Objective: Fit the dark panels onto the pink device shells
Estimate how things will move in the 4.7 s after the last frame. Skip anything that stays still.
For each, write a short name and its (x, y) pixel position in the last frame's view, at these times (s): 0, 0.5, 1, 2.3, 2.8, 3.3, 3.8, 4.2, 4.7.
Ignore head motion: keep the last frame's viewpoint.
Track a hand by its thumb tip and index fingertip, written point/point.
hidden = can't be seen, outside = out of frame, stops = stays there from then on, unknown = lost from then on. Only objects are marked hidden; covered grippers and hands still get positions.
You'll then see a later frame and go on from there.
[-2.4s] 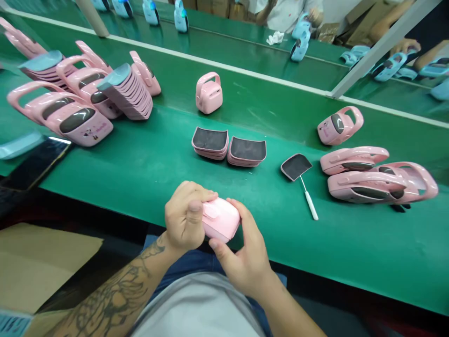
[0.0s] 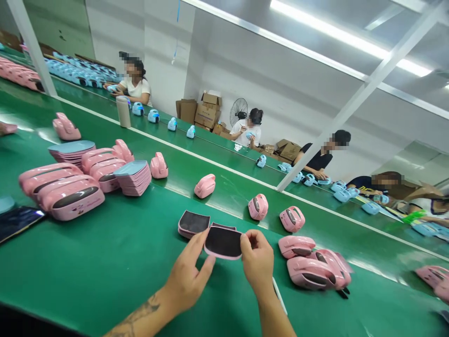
pink device shell with handle: (205, 186) (205, 186) hidden (170, 310) (177, 313) (180, 321) (197, 304) (201, 303) (202, 304)
dark panel with pink rim: (224, 242) (244, 245) (248, 247) (206, 330) (199, 330) outside (207, 317) (211, 317) (211, 317)
left hand: (206, 254)/(209, 229) (208, 212)/(210, 201) unknown
right hand: (242, 233)/(242, 241) (263, 240)/(231, 233) (265, 242)/(239, 231) (205, 336)/(212, 289) outside/(209, 288) outside/(207, 287) outside/(206, 288) outside/(209, 290) outside/(209, 297)

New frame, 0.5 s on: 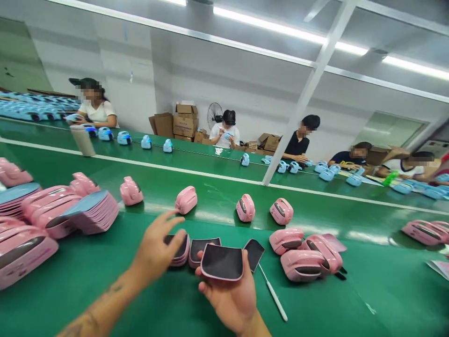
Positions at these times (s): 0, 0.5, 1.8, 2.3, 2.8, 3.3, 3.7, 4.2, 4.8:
pink device shell with handle: (186, 199) hidden outside outside outside outside outside outside outside
dark panel with pink rim: (222, 262) (227, 263) outside outside outside outside outside outside outside
right hand: (244, 250)/(207, 252) (246, 251)/(216, 247) outside/(195, 324) outside/(193, 323) outside/(188, 325) outside/(179, 331) outside/(184, 332) outside outside/(191, 318)

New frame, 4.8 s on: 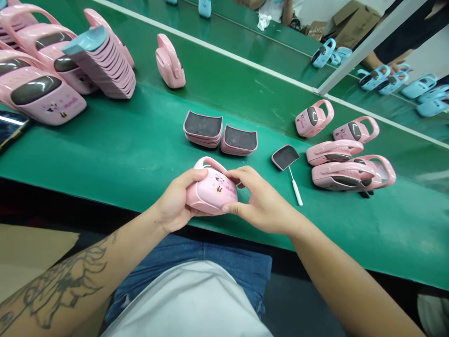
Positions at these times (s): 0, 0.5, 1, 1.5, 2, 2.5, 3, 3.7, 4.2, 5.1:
pink device shell with handle: (210, 187) (204, 185) (200, 185) (194, 192) (205, 201) (274, 100) (270, 103) (295, 107) stops
pink device shell with handle: (170, 63) (170, 63) (170, 63) (170, 63) (170, 63) (170, 63) (170, 63) (170, 63) (188, 49) (174, 169)
dark panel with pink rim: (217, 191) (207, 188) (200, 192) (189, 208) (200, 214) hidden hidden hidden hidden hidden
dark panel with pink rim: (203, 125) (203, 125) (203, 125) (203, 125) (203, 125) (203, 125) (196, 123) (231, 154) (253, 139) (214, 182)
left hand: (208, 172)/(218, 176) (196, 167)/(215, 166) (181, 174)/(200, 165) (153, 162)/(187, 171) (170, 176)/(200, 181) (178, 116)/(180, 117) (176, 108)/(178, 114) (225, 121)/(216, 130) (204, 66)/(182, 48) (164, 180)/(171, 144)
right hand: (221, 209)/(221, 178) (223, 191)/(228, 190) (222, 191)/(202, 195) (199, 221)/(215, 180) (202, 224)/(214, 189) (272, 99)/(278, 106) (275, 95)/(284, 91) (259, 134)/(224, 124) (280, 130)/(249, 119) (208, 184)/(221, 155)

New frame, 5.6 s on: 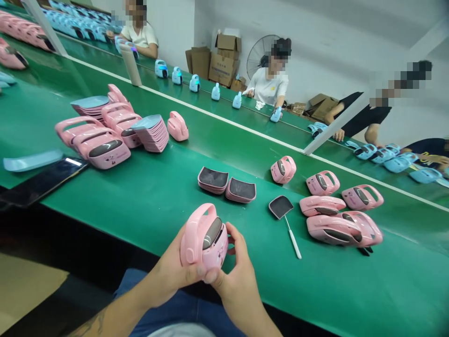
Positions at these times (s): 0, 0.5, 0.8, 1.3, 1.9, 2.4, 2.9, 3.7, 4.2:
pink device shell with handle: (202, 240) (206, 247) (208, 248) (212, 247) (216, 243) (212, 243) (211, 240) (204, 234) (204, 233)
dark panel with pink rim: (217, 253) (218, 259) (218, 260) (223, 259) (226, 256) (222, 254) (216, 246) (207, 241) (206, 241)
left hand: (206, 266)/(208, 209) (213, 273)/(214, 217) (214, 273)/(215, 220) (222, 274)/(219, 220) (226, 259)/(225, 219) (218, 253)/(221, 219) (212, 231)/(219, 227) (196, 225)/(214, 217) (192, 226)/(208, 215)
right hand: (207, 272)/(226, 225) (210, 282)/(227, 229) (211, 280)/(229, 233) (212, 282)/(232, 232) (219, 275)/(232, 230) (217, 267)/(228, 226) (216, 268)/(217, 226) (232, 236)/(221, 248) (228, 244)/(208, 246)

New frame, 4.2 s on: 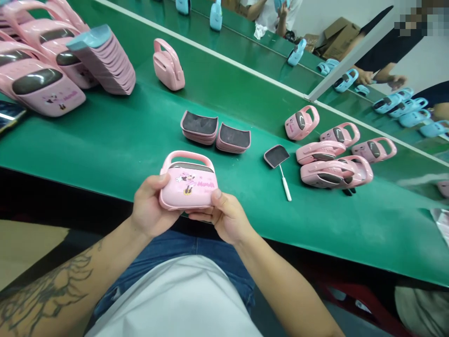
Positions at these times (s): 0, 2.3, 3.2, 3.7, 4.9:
pink device shell with handle: (188, 183) hidden (295, 107) stops
dark panel with pink rim: (199, 124) (194, 122) (181, 148) (185, 161) (192, 160)
dark panel with pink rim: hidden hidden (183, 150) (187, 165) (192, 159)
left hand: (171, 174)/(192, 165) (174, 108)/(176, 115) (164, 135)/(163, 142) (172, 158)/(169, 159) (174, 160)/(172, 159)

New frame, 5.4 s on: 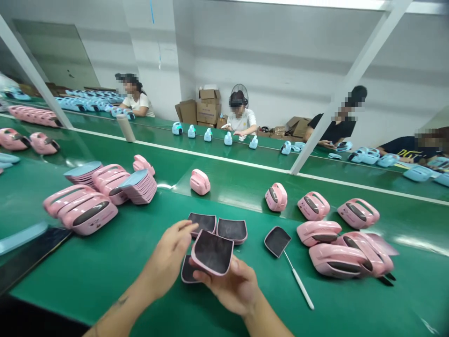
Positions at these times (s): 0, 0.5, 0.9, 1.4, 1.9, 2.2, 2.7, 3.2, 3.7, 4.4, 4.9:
pink device shell with handle: (200, 182) (201, 178) (166, 221) (176, 324) (191, 334) (195, 336) (202, 336) (197, 336) (189, 321) (183, 303) (179, 320)
dark panel with pink rim: (213, 253) (226, 238) (217, 248) outside outside outside outside outside (193, 336) (182, 321) outside
left hand: (189, 231)/(197, 223) (209, 182)/(200, 177) (153, 221)/(169, 207) outside/(180, 272) outside/(196, 282) outside/(204, 284) outside/(214, 294) (195, 331)/(209, 316) (179, 311)/(201, 294) (166, 308)/(192, 281) (152, 279)/(176, 291)
right hand: (230, 260)/(208, 244) (247, 236)/(223, 223) (225, 256)/(217, 228) outside/(207, 290) outside/(217, 298) outside/(221, 299) outside/(219, 297) outside/(204, 315) outside/(220, 314) (204, 331)/(187, 329) outside/(204, 303)

